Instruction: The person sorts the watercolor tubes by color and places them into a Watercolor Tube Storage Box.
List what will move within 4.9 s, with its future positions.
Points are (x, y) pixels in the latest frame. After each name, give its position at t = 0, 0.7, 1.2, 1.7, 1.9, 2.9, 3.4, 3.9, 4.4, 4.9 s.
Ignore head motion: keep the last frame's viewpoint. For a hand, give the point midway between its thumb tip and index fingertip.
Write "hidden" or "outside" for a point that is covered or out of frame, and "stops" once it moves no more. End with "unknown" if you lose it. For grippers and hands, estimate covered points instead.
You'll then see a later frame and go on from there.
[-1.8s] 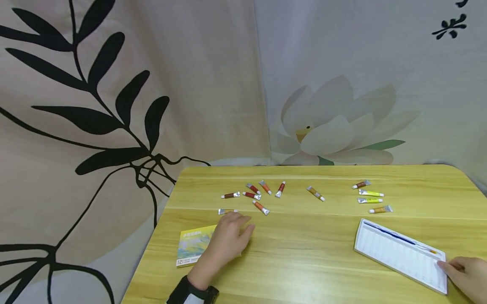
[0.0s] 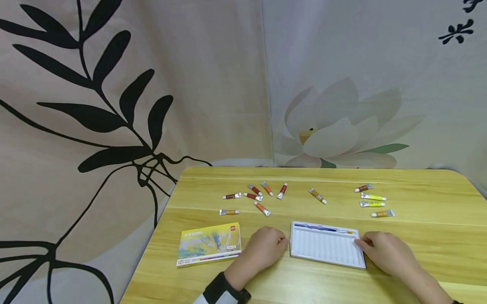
white slotted storage tray with paintbrush: (326, 244) (316, 242) stops
ochre paint tube: (229, 212) (229, 212) (229, 212) (229, 212) (229, 212) (230, 212) (230, 210) (249, 212) (272, 215) (285, 235)
left hand: (283, 245) (279, 244) (277, 245) (275, 242) (265, 226) (227, 215) (226, 214) unknown
right hand: (356, 245) (345, 243) stops

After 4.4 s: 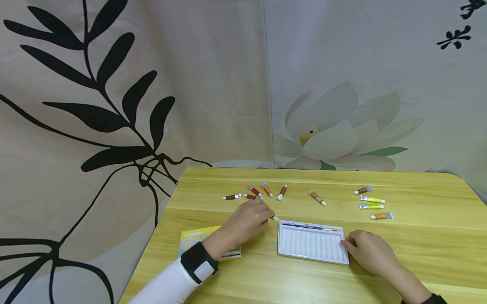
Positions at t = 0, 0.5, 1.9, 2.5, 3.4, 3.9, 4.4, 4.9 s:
ochre paint tube: (272, 216) (284, 236) (284, 239) stops
left hand: (268, 217) (282, 237) (275, 234) (277, 244) stops

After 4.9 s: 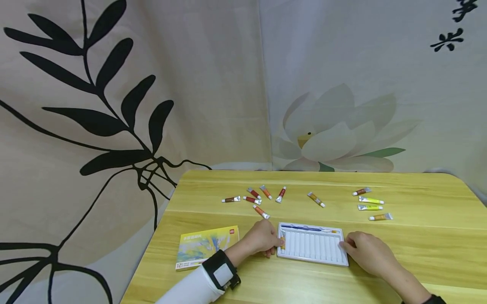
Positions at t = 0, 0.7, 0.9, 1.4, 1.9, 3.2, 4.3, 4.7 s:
yellow-orange paint tube: (380, 217) (379, 218) (379, 218) (379, 220) (365, 214) (301, 232) (287, 241) (289, 242)
left hand: (278, 246) (278, 247) (278, 247) (278, 246) (281, 234) (300, 229) (280, 241) (282, 241)
right hand: (342, 248) (373, 222) (376, 221) (373, 222) (355, 215) (310, 234) (345, 246) (344, 246)

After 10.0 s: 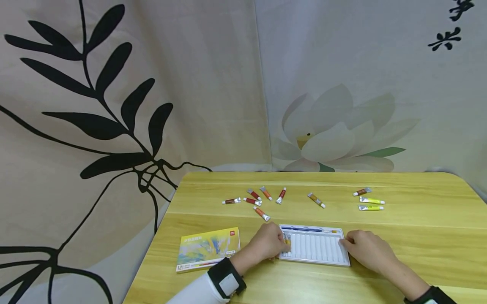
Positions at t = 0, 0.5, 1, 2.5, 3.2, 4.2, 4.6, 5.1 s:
left hand: (283, 250) (283, 250) (282, 248) (236, 204) (230, 210) stops

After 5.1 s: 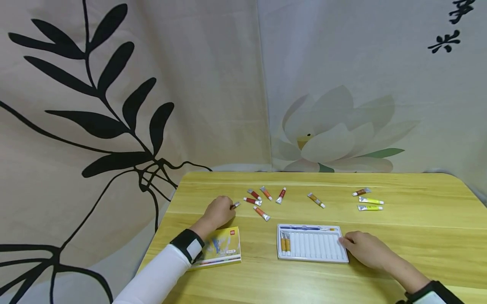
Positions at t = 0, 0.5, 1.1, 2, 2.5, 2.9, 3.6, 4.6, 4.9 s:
dark ochre paint tube: (316, 200) (316, 200) (317, 200) (300, 204) (289, 209) (286, 215) (290, 242) stops
left hand: (229, 213) (243, 205) (254, 207) (280, 208) (287, 210) (286, 216) (284, 243) (287, 243) (288, 243)
right hand: (339, 243) (339, 243) (322, 209) (304, 212) (295, 220) (302, 223) (337, 238) stops

